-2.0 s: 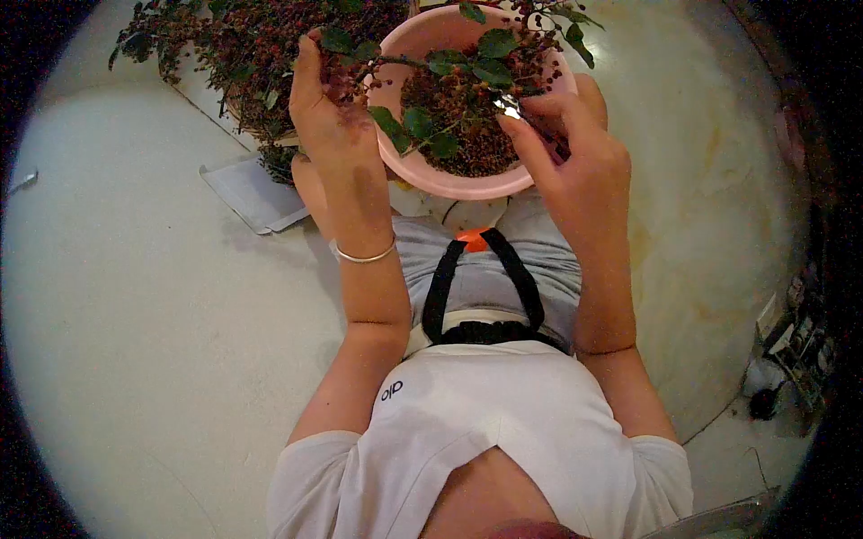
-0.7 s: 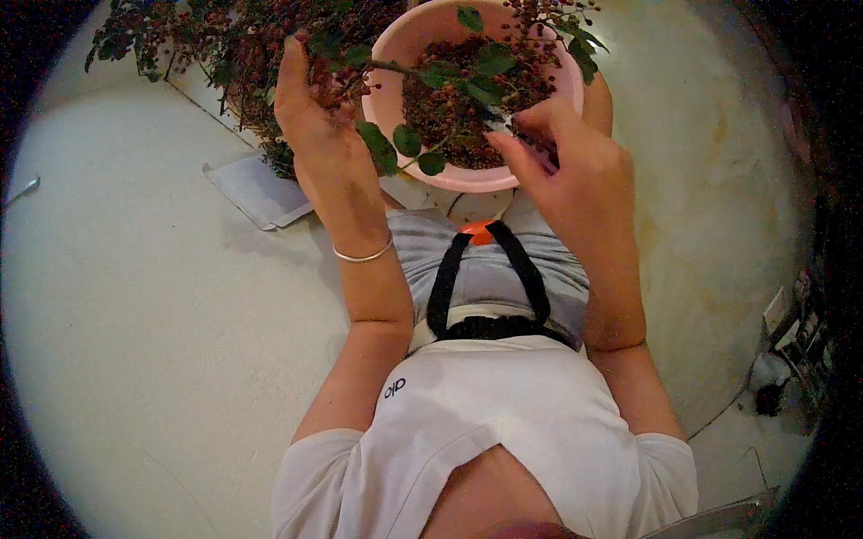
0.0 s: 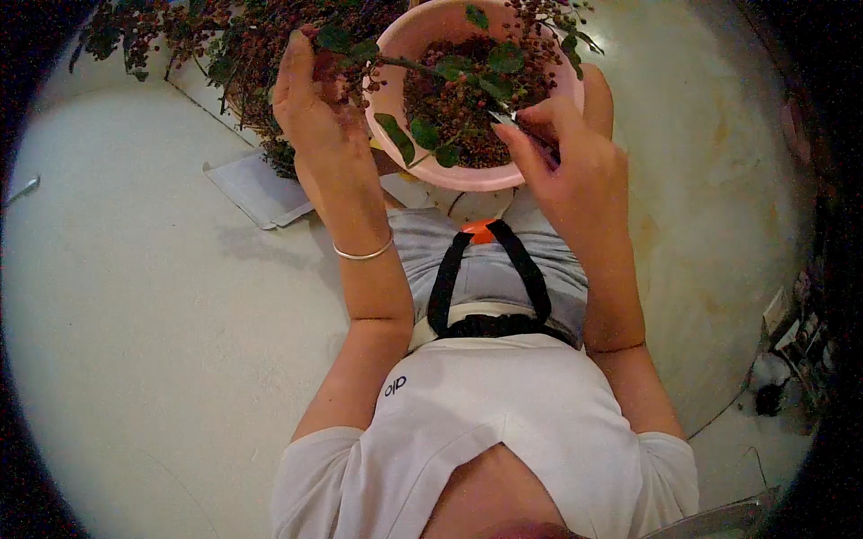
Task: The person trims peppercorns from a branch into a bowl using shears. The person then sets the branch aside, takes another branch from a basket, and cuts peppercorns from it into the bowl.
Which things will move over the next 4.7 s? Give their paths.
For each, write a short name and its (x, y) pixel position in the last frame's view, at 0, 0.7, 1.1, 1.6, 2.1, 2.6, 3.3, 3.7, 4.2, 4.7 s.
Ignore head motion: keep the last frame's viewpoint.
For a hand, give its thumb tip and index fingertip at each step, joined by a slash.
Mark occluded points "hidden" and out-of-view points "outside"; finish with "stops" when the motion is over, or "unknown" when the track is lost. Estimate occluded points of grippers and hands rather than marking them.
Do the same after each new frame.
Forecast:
small metal shears: (522, 131) (536, 131) (518, 129) (528, 119) (544, 121) (531, 96) (536, 115) (539, 123) (521, 140) (537, 144)
left hand: (296, 38)/(316, 32) (288, 43)/(308, 29) (291, 38)/(308, 26) (308, 31)/(314, 24) (289, 34)/(303, 26) (292, 34)/(312, 28) (301, 34)/(319, 22) (294, 35)/(318, 25) (282, 43)/(309, 28) (355, 75)/(331, 41)
right hand: (502, 128)/(534, 114) (509, 122)/(520, 124) (500, 132)/(527, 121) (512, 118)/(536, 112) (529, 123)/(553, 112) (516, 93)/(548, 82) (525, 112)/(545, 94) (530, 121)/(534, 97) (521, 154)/(527, 123) (526, 154)/(550, 121)

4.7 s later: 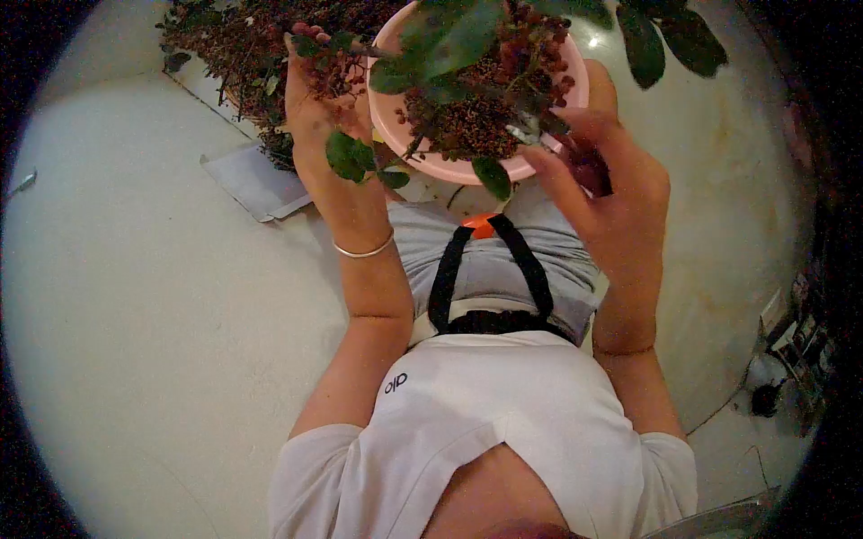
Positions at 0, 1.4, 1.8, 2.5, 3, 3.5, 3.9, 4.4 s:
leafy peppercorn branch: (391, 57) (381, 57) (396, 55) (376, 36) (366, 39) (373, 43) (368, 39) (363, 42)
small metal shears: (546, 140) (515, 189) (502, 157) (518, 97) (523, 115) (511, 145) (499, 134) (497, 120)
left hand: (365, 67)/(340, 32) (296, 52)/(306, 28) (355, 59)/(336, 36) (298, 34)/(329, 21) (279, 45)/(316, 27) (322, 64)/(291, 29) (323, 73)/(285, 36) (303, 74)/(288, 37)
right hand: (536, 150)/(559, 118) (495, 171)/(510, 137) (496, 159)/(504, 133) (508, 98)/(527, 90) (519, 115)/(536, 91) (481, 148)/(493, 105) (475, 135)/(484, 102) (487, 127)/(494, 108)

